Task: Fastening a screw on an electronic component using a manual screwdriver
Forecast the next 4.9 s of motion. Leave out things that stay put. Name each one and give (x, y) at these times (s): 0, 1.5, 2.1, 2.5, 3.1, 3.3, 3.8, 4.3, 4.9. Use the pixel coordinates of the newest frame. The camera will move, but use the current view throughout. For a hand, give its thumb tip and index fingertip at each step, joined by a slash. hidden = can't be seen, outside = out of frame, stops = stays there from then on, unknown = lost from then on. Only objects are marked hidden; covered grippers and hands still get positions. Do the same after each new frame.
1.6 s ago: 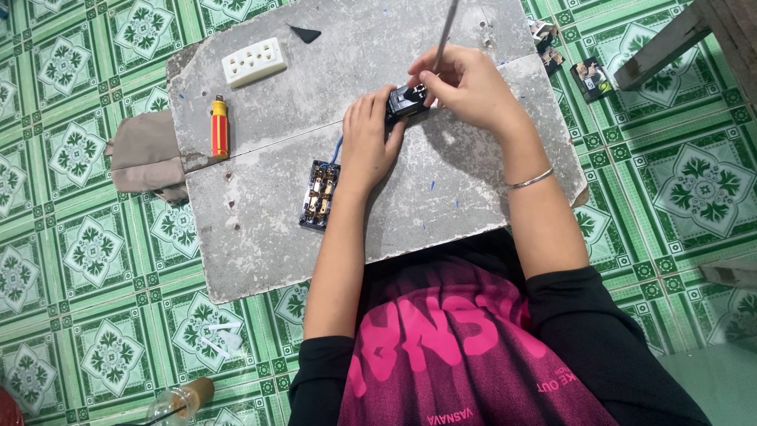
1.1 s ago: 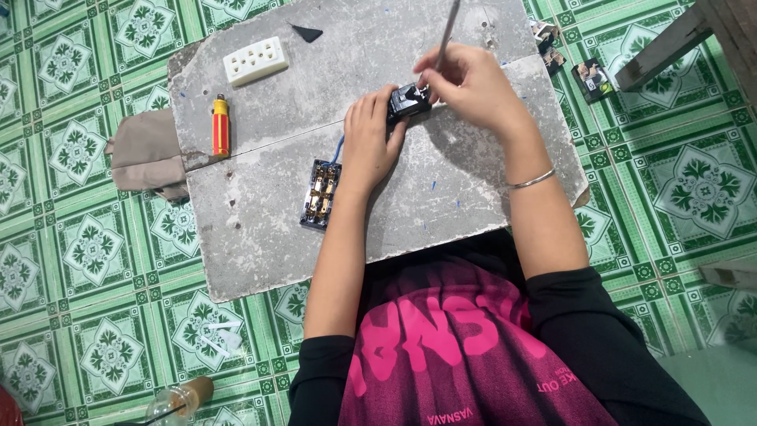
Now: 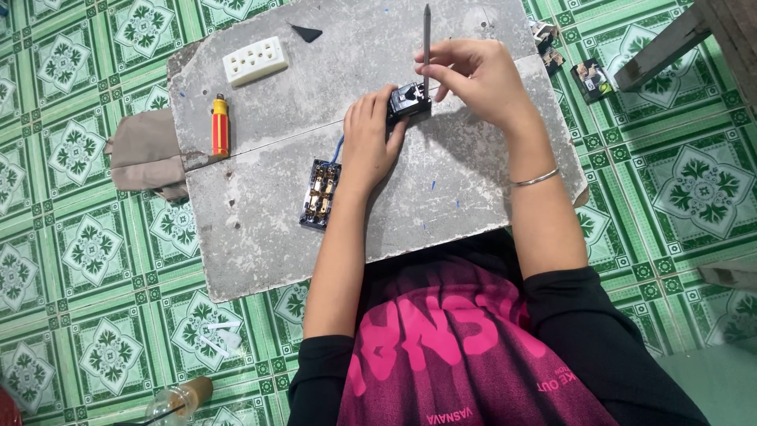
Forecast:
thin metal screwdriver tool: (427, 52) (424, 47) (425, 50) (431, 45) (426, 48) (422, 53) (433, 37) (431, 43) (415, 50)
right hand: (422, 73)/(416, 59) (415, 58)/(418, 57) (408, 58)/(423, 66) (414, 56)/(416, 57) (415, 61)/(410, 54) (410, 65)/(410, 60) (410, 60)/(419, 58) (411, 50)/(421, 53) (408, 60)/(396, 53)

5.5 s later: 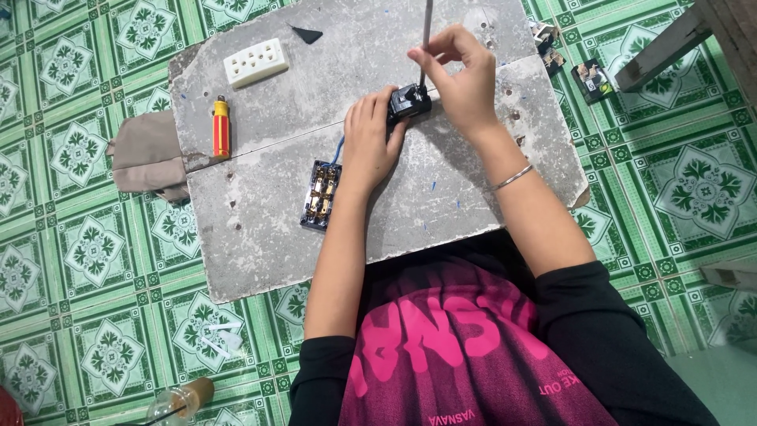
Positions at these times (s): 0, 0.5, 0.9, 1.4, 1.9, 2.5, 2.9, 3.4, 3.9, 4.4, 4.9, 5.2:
right hand: (409, 52)/(423, 53) (406, 58)/(404, 59) (410, 55)/(420, 48) (417, 51)/(411, 35) (410, 73)/(407, 63) (423, 82)/(415, 76) (406, 75)/(429, 75) (423, 61)/(414, 53) (415, 63)/(418, 59) (418, 51)/(426, 55) (408, 64)/(421, 62) (408, 61)/(420, 65)

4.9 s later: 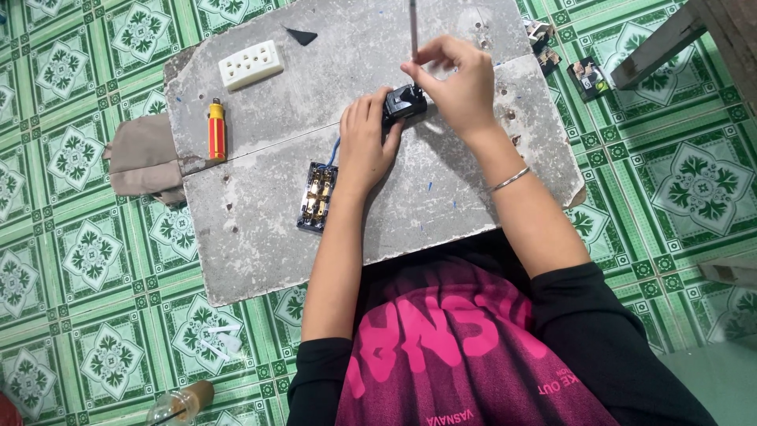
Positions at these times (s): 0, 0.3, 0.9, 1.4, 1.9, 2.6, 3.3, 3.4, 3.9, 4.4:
thin metal screwdriver tool: (414, 41) (417, 42) (415, 42) (423, 43) (414, 43) (417, 43) (414, 50) (415, 47) (420, 44) (431, 42)

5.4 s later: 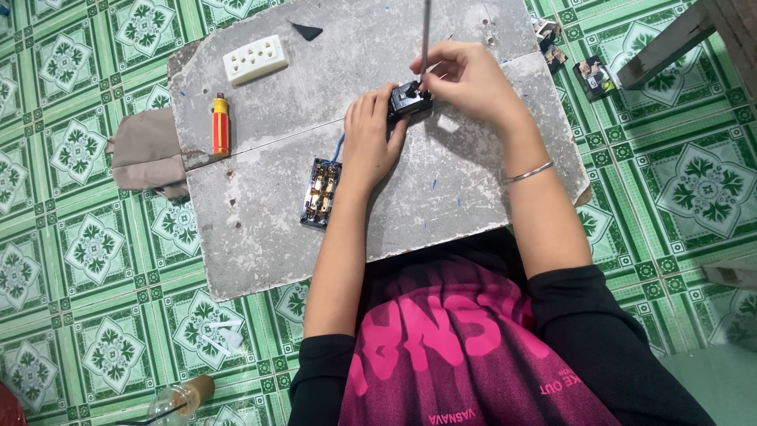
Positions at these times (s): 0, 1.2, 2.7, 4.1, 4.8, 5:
left hand: (404, 119)/(396, 87) (418, 112)/(410, 79) (410, 113)/(401, 93) stops
right hand: (424, 80)/(410, 70) (416, 72)/(418, 70) (405, 64)/(407, 54) (409, 52)/(425, 57) (411, 51)/(422, 56) (409, 55)/(423, 63)

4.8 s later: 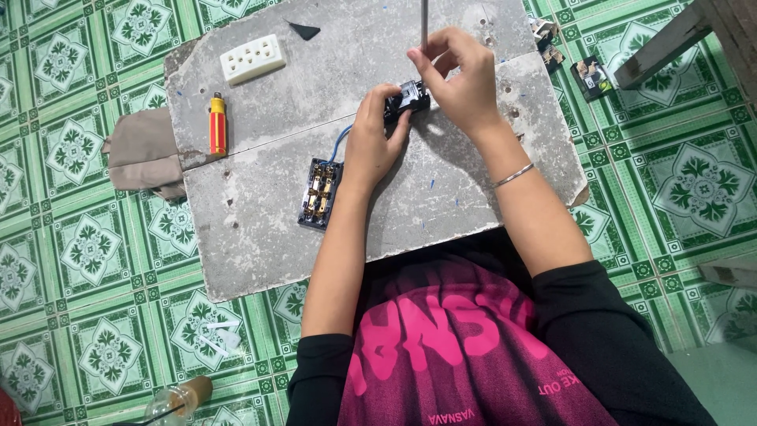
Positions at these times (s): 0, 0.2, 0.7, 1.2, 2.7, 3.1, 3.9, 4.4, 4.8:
thin metal screwdriver tool: (425, 38) (418, 37) (424, 38) (431, 53) (423, 48) (420, 54) (424, 43) (436, 48) (428, 40)
right hand: (409, 52)/(420, 56) (407, 55)/(421, 64) (408, 54)/(421, 57) (411, 53)/(422, 58) (419, 47)/(411, 49) (405, 62)/(419, 57) (422, 50)/(411, 19) (412, 55)/(435, 51) (413, 78)/(417, 71)

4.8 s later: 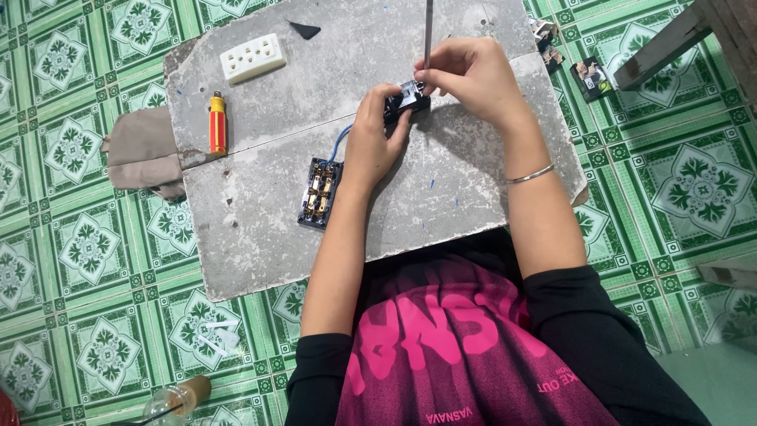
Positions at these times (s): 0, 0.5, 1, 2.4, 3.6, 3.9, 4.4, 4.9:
thin metal screwdriver tool: (428, 40) (420, 40) (422, 40) (437, 52) (422, 55) stops
right hand: (413, 78)/(417, 71) (408, 76)/(419, 75) (409, 69)/(423, 72) (424, 44)/(446, 50) (403, 63)/(416, 49) (407, 63)/(420, 62) (414, 55)/(407, 51) (403, 66)/(419, 49)

